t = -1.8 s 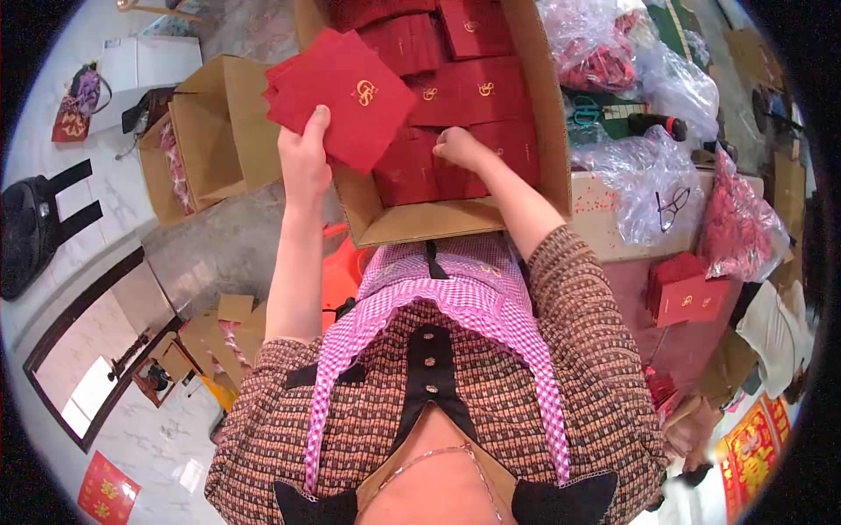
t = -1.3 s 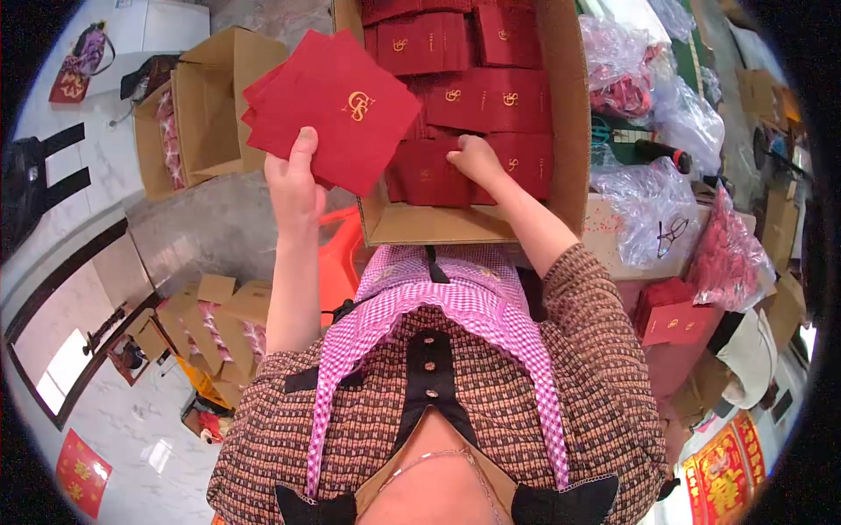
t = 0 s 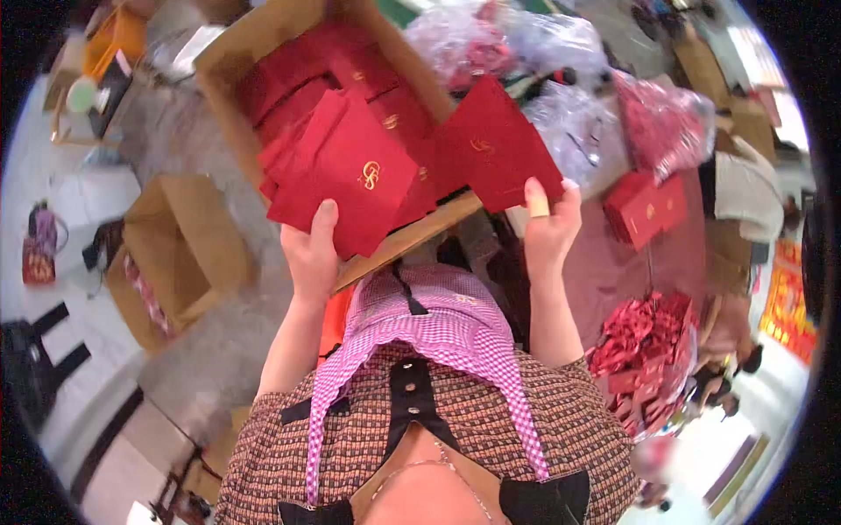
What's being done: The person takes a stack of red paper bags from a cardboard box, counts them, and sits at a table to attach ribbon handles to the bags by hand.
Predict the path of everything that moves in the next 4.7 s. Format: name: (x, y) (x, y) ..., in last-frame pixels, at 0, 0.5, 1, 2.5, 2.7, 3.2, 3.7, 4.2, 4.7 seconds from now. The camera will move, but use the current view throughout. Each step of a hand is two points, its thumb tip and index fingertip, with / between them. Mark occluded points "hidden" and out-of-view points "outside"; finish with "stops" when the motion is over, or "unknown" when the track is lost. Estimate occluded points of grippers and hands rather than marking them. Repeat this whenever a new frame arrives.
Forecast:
stack of red paper bags: (342, 171) (605, 229) (603, 268) (607, 263) (605, 264) (612, 265) (599, 271) (591, 269) (589, 261)
small bunch of red paper bags: (497, 147) (620, 236) hidden hidden hidden hidden hidden hidden hidden
left hand: (328, 204)/(315, 176) (594, 255)/(603, 238) (584, 312)/(598, 263) (588, 265)/(611, 223) (585, 265)/(610, 229) (586, 266)/(610, 233) (574, 274)/(606, 235) (585, 274)/(603, 249) (572, 261)/(588, 243)
right hand: (532, 180)/(543, 173) (587, 271)/(608, 268) (586, 303)/(607, 292) (602, 292)/(622, 264) (598, 293)/(618, 266) (617, 292)/(634, 264) (602, 305)/(611, 279) (597, 290)/(597, 274) (632, 288)/(624, 266)

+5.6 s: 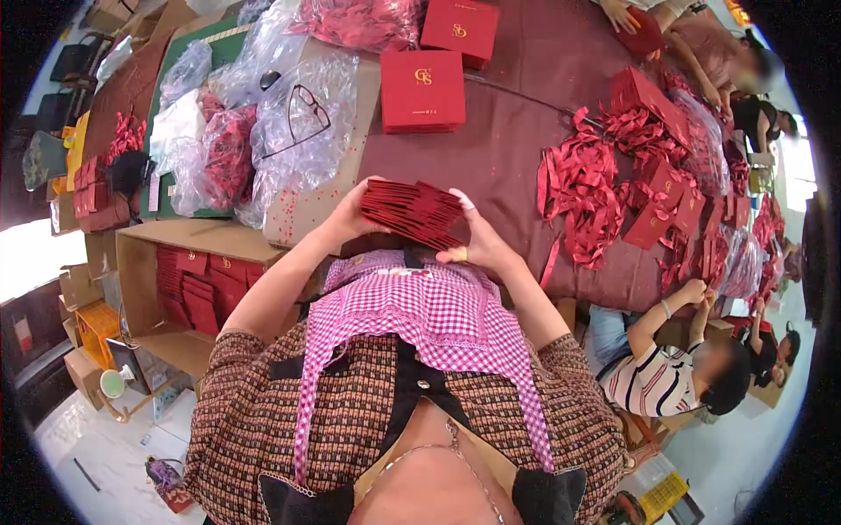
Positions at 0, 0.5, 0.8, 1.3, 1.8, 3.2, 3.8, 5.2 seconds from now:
stack of red paper bags: (413, 213) (416, 201) (416, 199) (432, 228) (428, 199) (427, 183) stops
red paper bag with gold logo: hidden hidden hidden (437, 223) (450, 202) (416, 185) stops
orange-red plastic stool: hidden hidden hidden hidden hidden (463, 404) (455, 412) (397, 397)
left hand: (393, 232)/(392, 186) (391, 215)/(388, 185) (393, 215)/(393, 190) (393, 229)/(405, 220) (374, 177)/(405, 146) (396, 174)/(373, 151) (411, 279)/(415, 276) (500, 268)/(514, 249)
right hand: (438, 260)/(449, 186) (433, 225)/(446, 192) (432, 224)/(446, 190) (494, 236)/(467, 210) (465, 209)/(459, 187) (509, 344)/(502, 346) (457, 375)/(453, 377) (368, 387)/(367, 388)

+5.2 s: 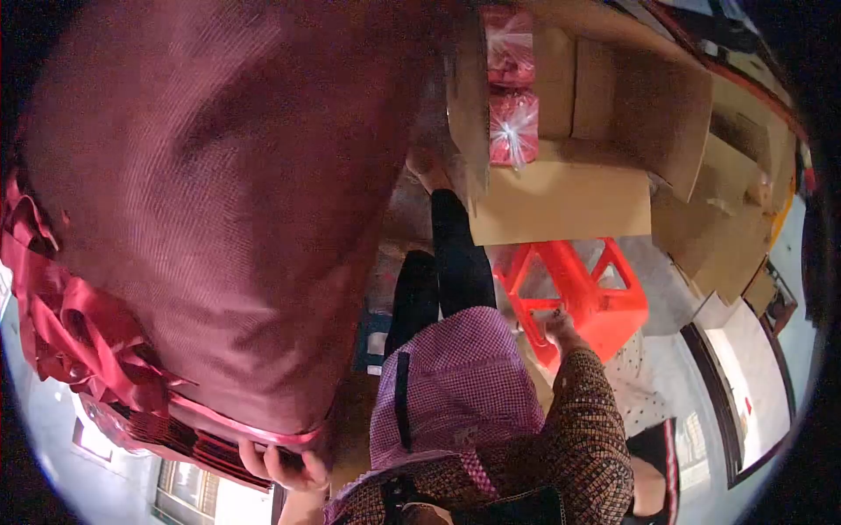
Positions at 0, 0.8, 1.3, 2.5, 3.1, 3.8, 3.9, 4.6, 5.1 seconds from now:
left hand: (304, 455)/(264, 445) (302, 450)/(266, 440) (321, 447)/(292, 437) (308, 451)/(278, 443) (332, 494)/(321, 504) (422, 443)/(426, 428) (423, 450)/(427, 434) (425, 454)/(430, 440) (348, 487)/(343, 481)
right hand: (548, 316)/(549, 314) (513, 308)/(508, 296) (450, 269)/(445, 258) (446, 207)/(451, 201) (442, 287)/(439, 271) (554, 370)/(524, 338) (551, 367)/(523, 326) (463, 448)/(451, 427) (388, 496)/(377, 487)

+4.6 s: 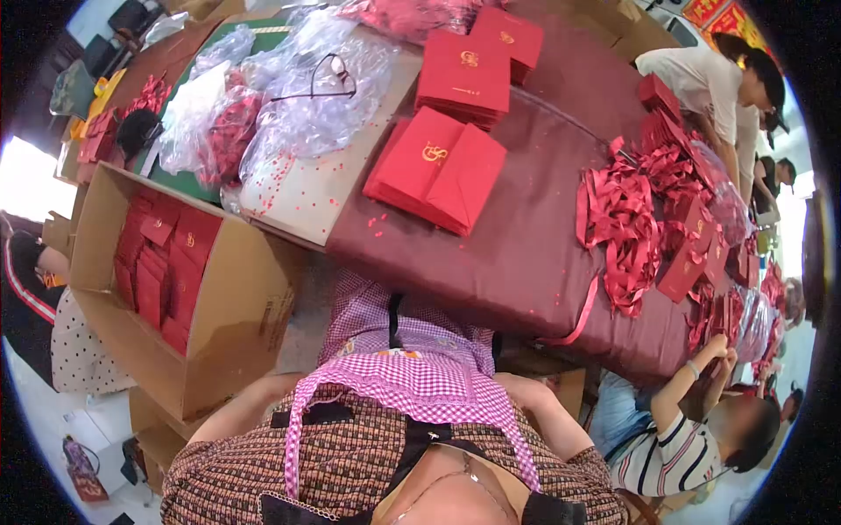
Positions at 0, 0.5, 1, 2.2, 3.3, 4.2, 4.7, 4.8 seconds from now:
red paper bag with gold logo: (439, 164) (439, 164) (439, 164) (485, 205) (511, 262) (513, 261) (506, 265) (503, 267)
red satin ribbon: (585, 311) (585, 311) (589, 292) (581, 318) (548, 309) (601, 269) (565, 246) (547, 267)
left hand: (323, 374)/(329, 375) (373, 291)/(378, 284) (329, 87)/(323, 76) (483, 165)/(468, 156) (506, 225)/(499, 214) (507, 225)/(504, 206) (501, 231)/(499, 214) (498, 231)/(498, 215)
right hand: (485, 408)/(476, 394) (522, 365)/(518, 355) (586, 311)/(592, 295) (610, 288)/(610, 282) (561, 244)/(574, 242) (682, 194)/(682, 183) (606, 226)/(609, 225) (563, 246)/(566, 239)

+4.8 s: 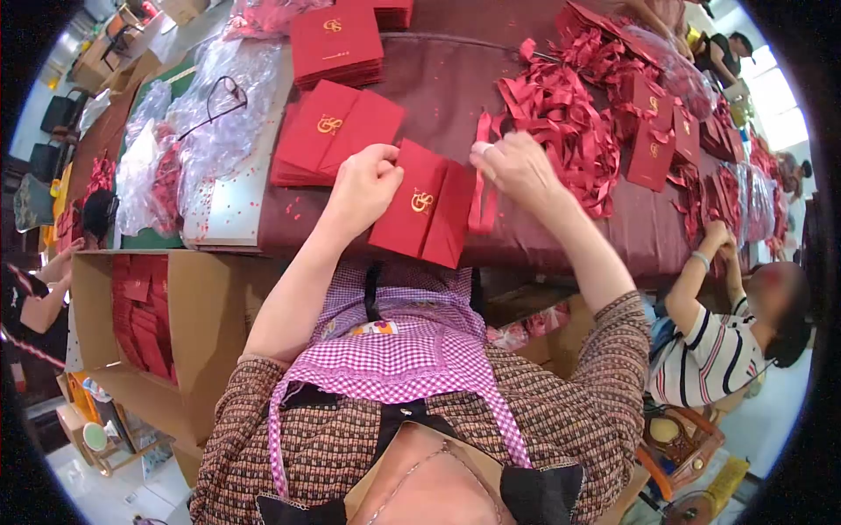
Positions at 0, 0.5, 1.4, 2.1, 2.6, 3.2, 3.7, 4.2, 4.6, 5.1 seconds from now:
red paper bag with gold logo: (424, 205) (433, 205) (435, 188) (426, 197) (434, 194) (451, 199) (441, 201) (459, 186) (449, 164) (449, 164)
red satin ribbon: (481, 190) (484, 186) (489, 241) (428, 169) (474, 242) (485, 222) (456, 158) (474, 175) (458, 154) (465, 165)
left hand: (396, 170)/(395, 155) (406, 171)/(402, 157) (409, 164)/(405, 150) (416, 175)/(414, 158) (415, 168)/(416, 147) (429, 174)/(439, 161) (369, 117)/(374, 109) (417, 170)/(411, 167) (408, 158)/(404, 156) (406, 163)/(407, 158)
right hand: (480, 162)/(480, 153) (474, 110)/(489, 108) (460, 154)/(464, 145) (434, 170)/(441, 164) (441, 168)/(451, 158) (472, 159)/(473, 139) (497, 164)/(494, 158) (491, 130)/(492, 119) (494, 235)/(475, 227) (505, 235)/(493, 224)

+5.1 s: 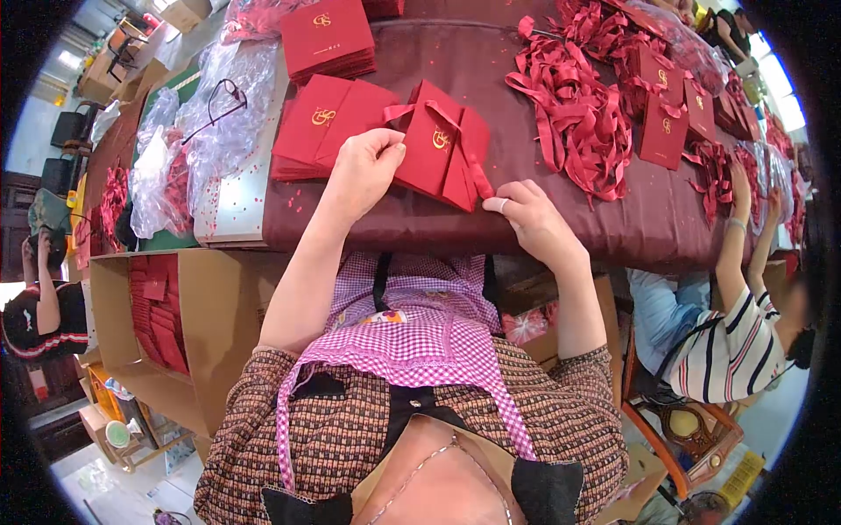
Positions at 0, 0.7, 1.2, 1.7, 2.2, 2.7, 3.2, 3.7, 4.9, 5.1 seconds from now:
red paper bag with gold logo: (443, 146) (443, 142) (442, 135) (445, 133) (449, 128) (450, 126) (457, 138) (462, 228) (488, 179) (479, 186)
red satin ribbon: (463, 147) (445, 126) (443, 118) (447, 118) (450, 117) (455, 117) (453, 115) (469, 221) (389, 140) (396, 139)
left hand: (399, 149)/(401, 143) (405, 159)/(408, 144) (407, 159)/(409, 147) (412, 162)/(415, 148) (417, 163)/(423, 145) (421, 171)/(427, 154) (418, 168)/(423, 161) (426, 181)/(426, 186) (422, 179)/(419, 168) (420, 175)/(413, 170)
right hand: (508, 218)/(495, 206) (453, 172)/(454, 156) (439, 162)/(443, 151) (438, 160)/(442, 155) (436, 164)/(443, 163) (444, 167)/(448, 159) (455, 168)/(461, 146) (458, 183)/(458, 175) (463, 70)/(452, 48) (510, 21)/(535, 14)

